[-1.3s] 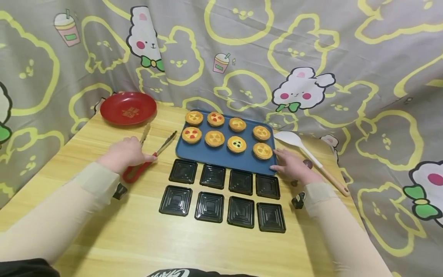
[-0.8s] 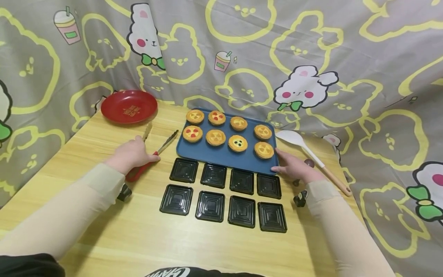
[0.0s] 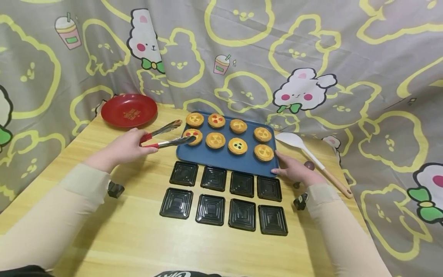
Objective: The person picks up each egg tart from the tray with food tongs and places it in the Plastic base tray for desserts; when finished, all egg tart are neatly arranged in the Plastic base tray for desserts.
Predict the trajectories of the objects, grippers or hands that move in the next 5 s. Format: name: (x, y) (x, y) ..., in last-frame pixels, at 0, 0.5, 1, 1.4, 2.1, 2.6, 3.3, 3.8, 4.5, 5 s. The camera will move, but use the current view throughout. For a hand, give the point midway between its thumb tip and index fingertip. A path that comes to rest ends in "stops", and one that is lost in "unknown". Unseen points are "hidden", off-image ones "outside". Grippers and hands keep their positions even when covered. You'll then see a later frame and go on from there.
red-handled metal tongs: (161, 138) (170, 140) (174, 141) (173, 141) (157, 152) (156, 169) (156, 168) (162, 150) (189, 141) (194, 142)
egg tart with red berries: (192, 137) (192, 137) (192, 137) (192, 137) (186, 149) (184, 168) stops
left hand: (152, 145) (161, 148) (165, 148) (163, 148) (149, 161) (148, 175) (149, 173) (156, 156) (184, 148) (189, 144)

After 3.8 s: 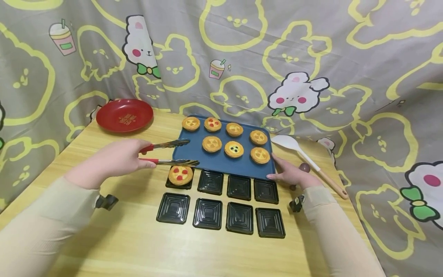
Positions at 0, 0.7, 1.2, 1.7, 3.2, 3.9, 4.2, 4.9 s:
red-handled metal tongs: (158, 154) (185, 144) (190, 146) (189, 150) (199, 144) (211, 148) (213, 148) (218, 155)
egg tart with yellow fruit: (212, 144) (212, 144) (213, 143) (216, 149) (213, 179) stops
egg tart with blueberries: (234, 149) (234, 149) (234, 149) (234, 149) (234, 149) (234, 149) (235, 150) (244, 158)
left hand: (153, 160) (180, 152) (185, 148) (185, 152) (194, 146) (207, 148) (210, 149) (216, 155)

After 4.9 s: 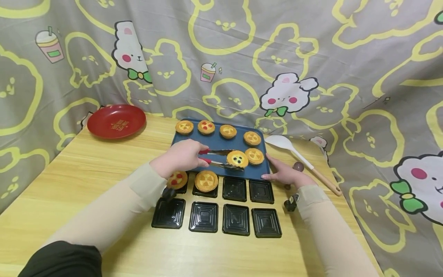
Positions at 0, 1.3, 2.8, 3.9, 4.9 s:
red-handled metal tongs: (211, 158) (217, 155) (234, 157) (239, 178) (164, 124)
egg tart with blueberries: (237, 159) (236, 185) stops
egg tart with yellow fruit: (255, 156) (255, 156) (258, 161) (264, 188) (264, 188)
left hand: (210, 157) (214, 155) (231, 157) (237, 177) (159, 127)

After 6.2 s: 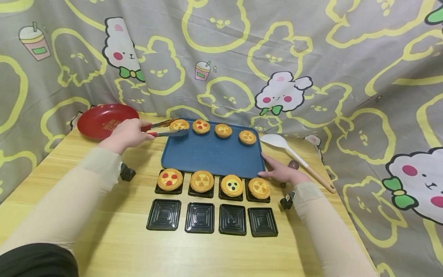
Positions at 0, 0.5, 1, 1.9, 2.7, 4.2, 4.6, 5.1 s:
red-handled metal tongs: (156, 130) (143, 156) (124, 197) (129, 193) (172, 132) (173, 175) (170, 197) (171, 197)
egg tart with yellow fruit: (179, 126) (178, 154) (164, 201) (163, 213) stops
egg tart with red berries: (201, 126) (201, 126) (201, 126) (201, 126) (201, 126) (205, 183) (201, 216) (200, 218)
left hand: (152, 130) (137, 158) (118, 199) (125, 195) (166, 135) (166, 175) (165, 199) (166, 197)

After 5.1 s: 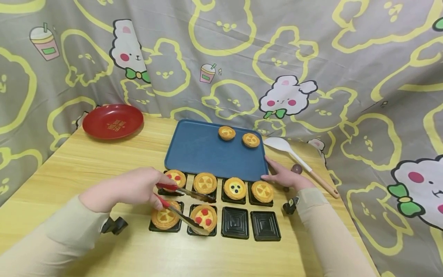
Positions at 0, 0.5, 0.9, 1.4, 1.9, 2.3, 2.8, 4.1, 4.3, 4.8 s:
red-handled metal tongs: (175, 198) (192, 147) (200, 134) (207, 132) (210, 143) (210, 181) (209, 195) (217, 195) (216, 196) (220, 144)
egg tart with yellow fruit: (227, 133) (227, 133) (227, 133) (227, 132) (238, 147) (242, 200) (237, 218) (240, 219) stops
left hand: (170, 198) (187, 147) (194, 136) (203, 134) (207, 142) (206, 179) (206, 193) (214, 195) (214, 197) (216, 145)

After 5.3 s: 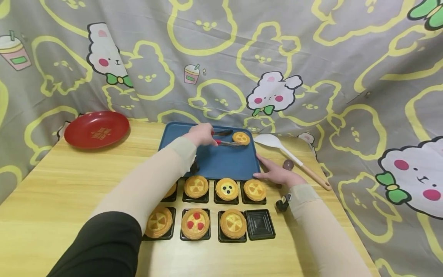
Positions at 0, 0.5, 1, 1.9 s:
red-handled metal tongs: (221, 138) (224, 137) (225, 171) (234, 191)
egg tart with yellow fruit: (241, 138) (243, 136) (256, 180) (270, 219)
left hand: (216, 139) (220, 138) (223, 169) (231, 191)

